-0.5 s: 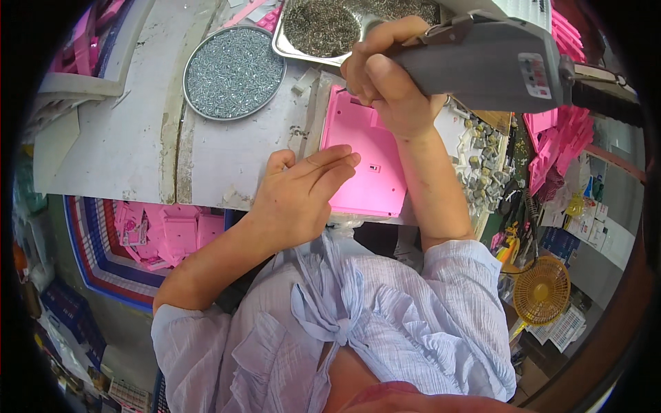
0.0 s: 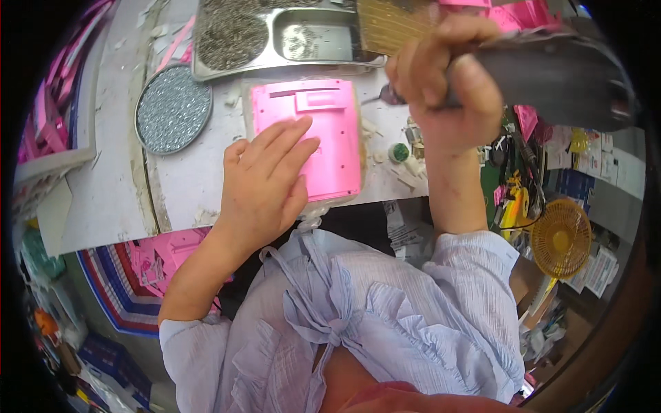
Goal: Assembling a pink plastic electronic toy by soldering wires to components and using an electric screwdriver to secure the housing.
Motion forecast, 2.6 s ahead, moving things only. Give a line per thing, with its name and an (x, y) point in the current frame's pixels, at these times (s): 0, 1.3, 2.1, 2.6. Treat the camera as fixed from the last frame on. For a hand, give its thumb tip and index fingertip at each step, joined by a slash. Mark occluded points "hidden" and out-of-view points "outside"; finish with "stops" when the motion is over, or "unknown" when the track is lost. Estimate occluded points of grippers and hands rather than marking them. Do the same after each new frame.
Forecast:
gray electric screwdriver: (532, 81) (486, 175) (551, 114) (545, 67)
pink plastic toy housing: (308, 141) (308, 141) (167, 291) hidden
left hand: (290, 180)/(310, 142) (304, 169)/(321, 137) (164, 302)/(167, 310) outside
right hand: (462, 61)/(429, 20) (422, 166)/(414, 133) (510, 108)/(492, 73) (511, 78)/(477, 30)

